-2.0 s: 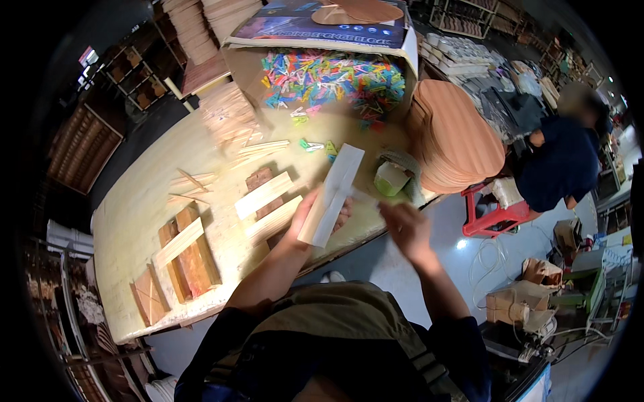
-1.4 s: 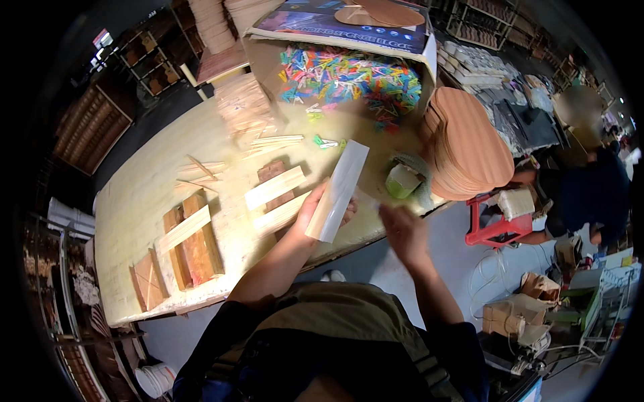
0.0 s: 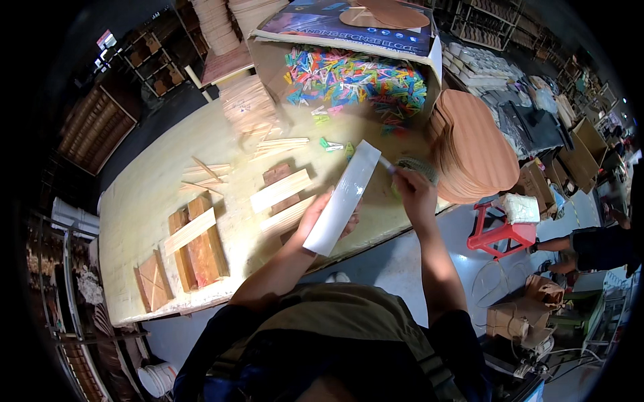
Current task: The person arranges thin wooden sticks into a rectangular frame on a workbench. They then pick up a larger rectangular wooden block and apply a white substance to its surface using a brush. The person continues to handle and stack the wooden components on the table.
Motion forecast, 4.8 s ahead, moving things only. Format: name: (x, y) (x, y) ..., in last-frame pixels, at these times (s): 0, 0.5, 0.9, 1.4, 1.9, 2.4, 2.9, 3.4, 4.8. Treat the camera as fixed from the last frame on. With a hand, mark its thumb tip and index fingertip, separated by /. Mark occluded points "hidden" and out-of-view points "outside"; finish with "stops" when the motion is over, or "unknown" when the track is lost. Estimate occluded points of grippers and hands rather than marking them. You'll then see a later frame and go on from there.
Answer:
purple and white toothbrush: (389, 168) (402, 154) (402, 162) (391, 156) (337, 230) (319, 210) (337, 196) (305, 220) (315, 247)
bundle of long wooden sticks: (343, 198) (336, 196) (331, 197) (339, 202) (315, 193) (282, 198) (154, 272) (153, 271) (147, 271)
left hand: (331, 186)/(354, 197) (325, 189)/(346, 193) (321, 189)/(344, 196) (328, 196)/(348, 206) (304, 184)/(333, 188) (267, 190)/(293, 183) (153, 277)/(157, 262) (155, 278)/(156, 271) (197, 238)/(194, 223)
right hand: (394, 182)/(396, 173) (405, 180)/(405, 174) (407, 187)/(408, 179) (407, 173)/(406, 166) (355, 233)/(352, 224) (337, 222)/(333, 212) (349, 222)/(346, 213) (312, 241)/(314, 231) (322, 268)/(324, 260)

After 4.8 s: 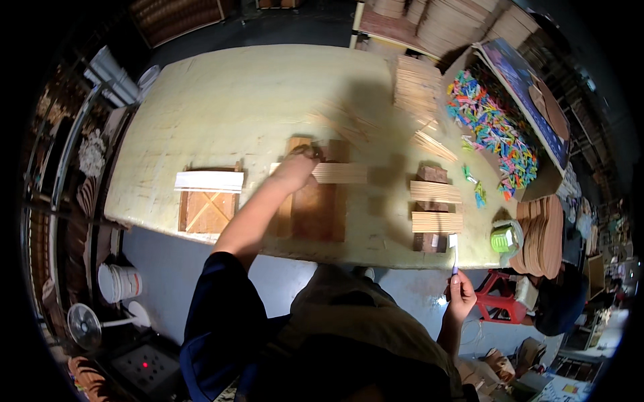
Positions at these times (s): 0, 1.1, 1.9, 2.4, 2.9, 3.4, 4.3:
purple and white toothbrush: (455, 258) (502, 250) (514, 248) (506, 243) (514, 246) (505, 241) (509, 229)
bundle of long wooden sticks: (320, 173) (450, 229) (490, 249) (477, 244) (471, 242) (468, 238) (479, 242)
left hand: (312, 179)/(316, 162) (445, 220)/(449, 229) (490, 238)/(496, 253) (475, 234)/(483, 247) (468, 233)/(476, 247) (465, 228)/(474, 241) (475, 232)/(484, 243)
right hand: (456, 279)/(454, 272) (505, 252)/(502, 253) (515, 262)/(518, 257) (505, 258)/(512, 253) (516, 254)/(516, 254) (509, 256)/(505, 254) (509, 245)/(513, 239)

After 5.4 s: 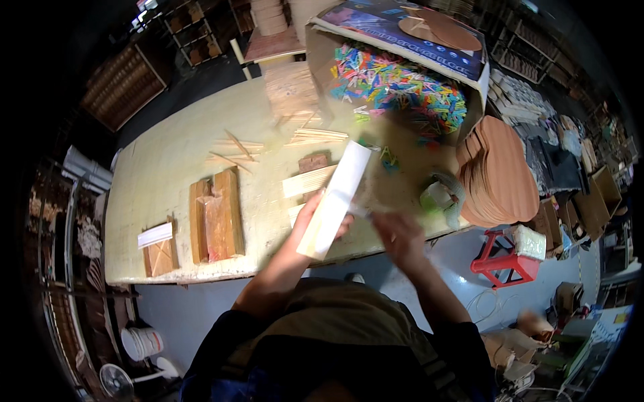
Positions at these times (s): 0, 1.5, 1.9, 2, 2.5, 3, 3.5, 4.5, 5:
purple and white toothbrush: (360, 212) (391, 159) (326, 245) (349, 201) (312, 254) (341, 225) (380, 167) (407, 184) (360, 179)
bundle of long wooden sticks: (335, 200) (336, 204) (317, 197) (320, 198) (310, 195) (320, 207) (318, 211) (170, 258) (169, 253)
left hand: (321, 191)/(351, 199) (322, 200)/(350, 207) (306, 187)/(336, 193) (307, 187)/(336, 191) (300, 183)/(327, 186) (307, 200)/(335, 205) (302, 208)/(334, 216) (161, 267)/(165, 252) (165, 262)/(166, 260)
right hand: (380, 224)/(377, 216) (400, 182)/(402, 174) (353, 240)/(348, 235) (365, 216)/(363, 205) (344, 254)/(333, 248) (361, 230)/(356, 221) (392, 187)/(393, 180) (411, 203)/(410, 196) (367, 199)/(366, 194)

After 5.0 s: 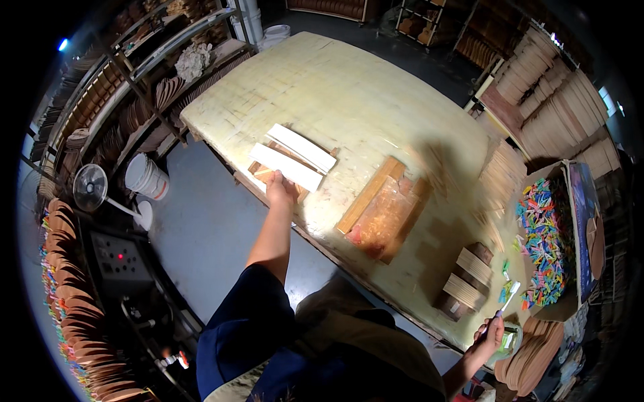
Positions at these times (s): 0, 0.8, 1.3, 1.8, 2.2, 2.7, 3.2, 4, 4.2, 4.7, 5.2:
purple and white toothbrush: (505, 305) (494, 330) (497, 354) (503, 355) (500, 350) (497, 354) (502, 349) (512, 350) (496, 352) (519, 337) (507, 339)
bundle of short wooden sticks: (464, 291) (464, 291) (457, 285) (465, 289) (476, 309) (490, 325) (486, 318) (491, 329) (491, 326) stops
left hand: (276, 172)/(278, 170) (399, 228)/(405, 217) (453, 292)/(462, 280) (468, 297)/(469, 289) (484, 310)/(482, 314) (501, 324)/(499, 337) (496, 319)/(493, 332) (502, 329)/(499, 343) (503, 326)/(500, 339) (497, 326)/(495, 337) (498, 322)/(498, 332)
right hand: (498, 320)/(497, 314) (484, 345)/(484, 339) (486, 366)/(485, 361) (500, 361)/(500, 363) (500, 351)/(499, 353) (491, 364)/(498, 362) (499, 353)/(498, 355) (504, 363)/(508, 361) (493, 364)/(498, 362) (511, 351)/(515, 348) (503, 352)/(505, 349)

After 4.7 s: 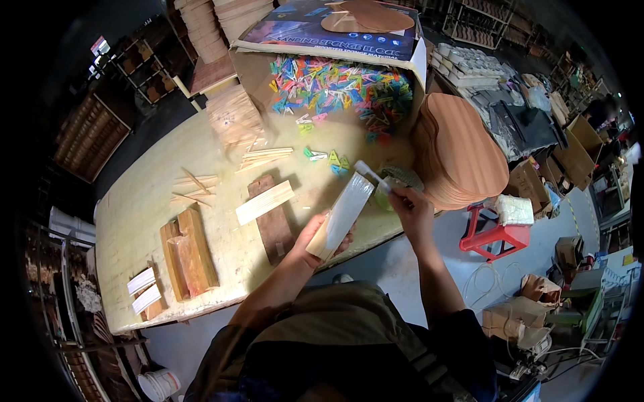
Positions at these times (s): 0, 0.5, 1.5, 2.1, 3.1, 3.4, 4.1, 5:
purple and white toothbrush: (379, 181) (364, 202) (326, 245) (324, 237) (342, 190) (306, 228) (256, 254) (332, 239)
bundle of short wooden sticks: (341, 216) (330, 216) (302, 203) (303, 207) (295, 220) (269, 220) (221, 239) (178, 244)
left hand: (328, 213)/(349, 217) (318, 212)/(338, 215) (295, 200)/(317, 198) (296, 199)/(316, 199) (283, 218)/(315, 219) (263, 216)/(293, 216) (224, 235)/(249, 226) (189, 254)/(189, 245)
right hand: (393, 198)/(394, 191) (380, 214)/(379, 208) (352, 251)/(349, 244) (344, 240)/(341, 234) (354, 203)/(354, 195) (329, 236)/(324, 230) (279, 258)/(268, 252) (338, 259)/(339, 249)

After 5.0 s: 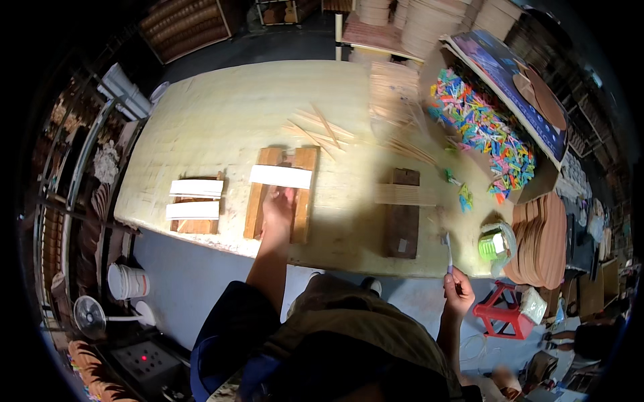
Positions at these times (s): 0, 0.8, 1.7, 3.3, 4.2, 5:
purple and white toothbrush: (450, 258) (498, 260) (482, 249) (513, 233) (474, 249) (469, 251)
bundle of short wooden sticks: (281, 177) (297, 181) stops
bundle of short wooden sticks: (406, 195) (404, 192) (473, 240) (471, 253) (468, 226) (463, 231)
left hand: (278, 191)/(279, 182) (392, 198)/(392, 184) (464, 227)/(473, 246) (459, 245)/(465, 258) (449, 214)/(461, 220) (443, 217)/(461, 228)
right hand: (446, 278)/(449, 270) (495, 278)/(499, 275) (483, 268)/(487, 261) (501, 245)/(497, 241) (454, 263)/(443, 264) (474, 265)/(476, 261)

